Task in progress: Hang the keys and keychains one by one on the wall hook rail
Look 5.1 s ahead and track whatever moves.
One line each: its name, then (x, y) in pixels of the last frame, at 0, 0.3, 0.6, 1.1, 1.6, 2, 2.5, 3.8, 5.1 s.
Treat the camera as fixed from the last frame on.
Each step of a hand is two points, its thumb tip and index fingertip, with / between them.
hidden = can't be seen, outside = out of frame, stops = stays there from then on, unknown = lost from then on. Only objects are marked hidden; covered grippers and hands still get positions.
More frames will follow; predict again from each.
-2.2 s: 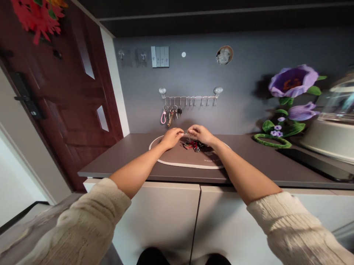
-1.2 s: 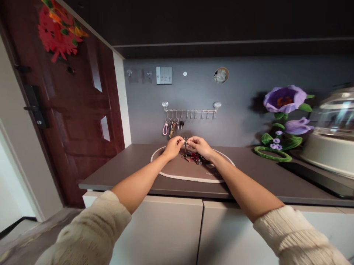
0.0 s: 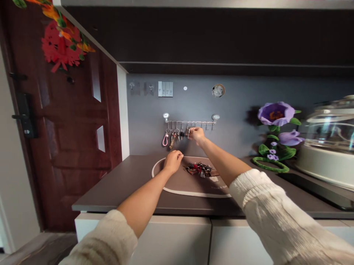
left hand: (182, 155)/(183, 158) (183, 156)/(184, 158) (183, 156)/(184, 158) (183, 158)/(186, 160) (183, 164)/(187, 164) (183, 166)/(185, 167) (181, 164)/(182, 166) (186, 156)/(187, 157) (186, 157)/(186, 160)
right hand: (190, 130)/(190, 130) (189, 130)/(189, 130) (190, 131)/(190, 131) (193, 135)/(192, 135) (197, 149)/(197, 151) (198, 153)/(197, 154) (198, 155)/(196, 156) (188, 158)/(189, 155) (193, 151)/(191, 150)

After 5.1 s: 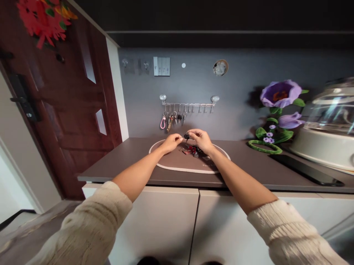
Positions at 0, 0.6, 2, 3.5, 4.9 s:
black-headed key on a ring: (186, 137) (191, 131) (191, 115) stops
keychain with red strap: (193, 151) (193, 151) (193, 151) (192, 149) (194, 143)
left hand: (183, 139)/(183, 141) (179, 138)/(180, 141) (179, 139)/(180, 142) (180, 139)/(180, 141) (192, 132)/(193, 133)
right hand: (189, 133)/(187, 132) (193, 127)/(192, 127) (195, 112)/(193, 112) (194, 146)/(192, 146) (196, 137)/(195, 136)

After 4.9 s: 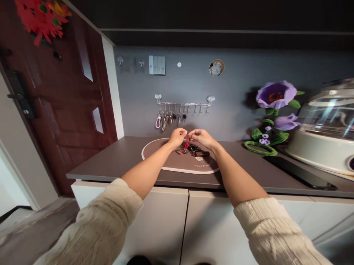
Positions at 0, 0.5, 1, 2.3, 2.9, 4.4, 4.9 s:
keychain with red strap: (187, 143) (188, 141) (185, 137) (192, 124) (190, 118) (188, 121) (188, 121)
left hand: (186, 132)/(188, 133) (188, 135)/(189, 135) (187, 129)/(187, 129) (179, 129)/(181, 130) (178, 133)/(181, 136) (185, 138)/(187, 139) (189, 150)/(192, 150)
right hand: (190, 137)/(189, 136) (190, 133)/(191, 130) (187, 133)/(187, 131) (191, 121)/(191, 122) (189, 114)/(189, 114) (194, 129)/(194, 128) (199, 140)/(199, 141)

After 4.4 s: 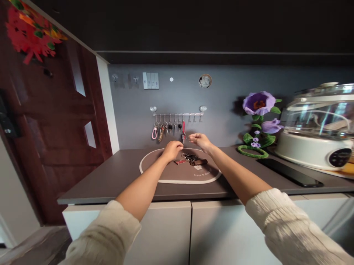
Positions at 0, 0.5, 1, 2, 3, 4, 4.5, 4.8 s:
key bunch with brown leather strap: (197, 161) (197, 161) (194, 160) (190, 152) (190, 151) (193, 131) (190, 131) (189, 131)
left hand: (182, 147)/(184, 148) (187, 159)/(190, 159) (188, 154)/(190, 155) (188, 144)/(186, 145) (188, 144)/(188, 144) (180, 145)/(179, 148) stops
right hand: (189, 138)/(189, 137) (195, 148)/(195, 149) (194, 150)/(193, 151) (190, 147)/(190, 146) (192, 143)/(193, 145) (196, 121)/(194, 122) (191, 121)/(191, 123) unknown

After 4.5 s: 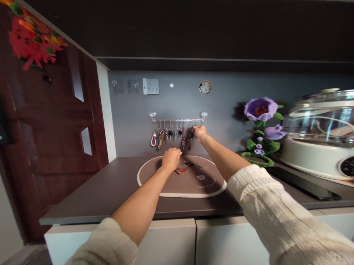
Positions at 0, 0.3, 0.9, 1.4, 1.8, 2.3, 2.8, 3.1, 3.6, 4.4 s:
black and silver key set: (188, 163) (188, 163) (188, 163) (188, 163) (186, 163) (184, 163) (185, 162) (186, 161) (187, 160) (189, 156)
left hand: (180, 153)/(180, 156) (180, 153)/(180, 155) (180, 153)/(180, 155) (180, 155)/(181, 156) (178, 156)/(180, 156) (180, 159)/(184, 158) (182, 162)/(186, 160) (185, 161)/(186, 160) (185, 156)/(186, 159) (186, 151)/(187, 151)

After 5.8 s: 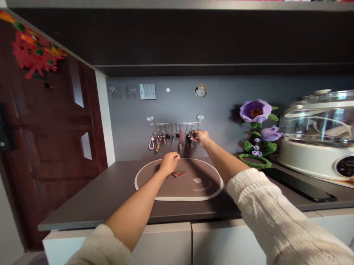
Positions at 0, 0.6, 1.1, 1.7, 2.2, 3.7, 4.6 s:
keychain with flat red tag: (178, 174) (178, 174) (178, 174) (175, 171) (174, 172) (189, 156) (201, 133)
left hand: (179, 157)/(181, 160) (177, 157)/(179, 159) (172, 155)/(175, 154) (168, 160)/(169, 160) (168, 160)/(170, 161) (179, 163)/(181, 166) (183, 167)/(184, 170)
right hand: (194, 132)/(195, 131) (194, 136)/(195, 136) (192, 146)/(192, 145) (175, 169)/(176, 172) (173, 171)/(174, 176) (188, 151)/(188, 154) (202, 128)/(200, 130)

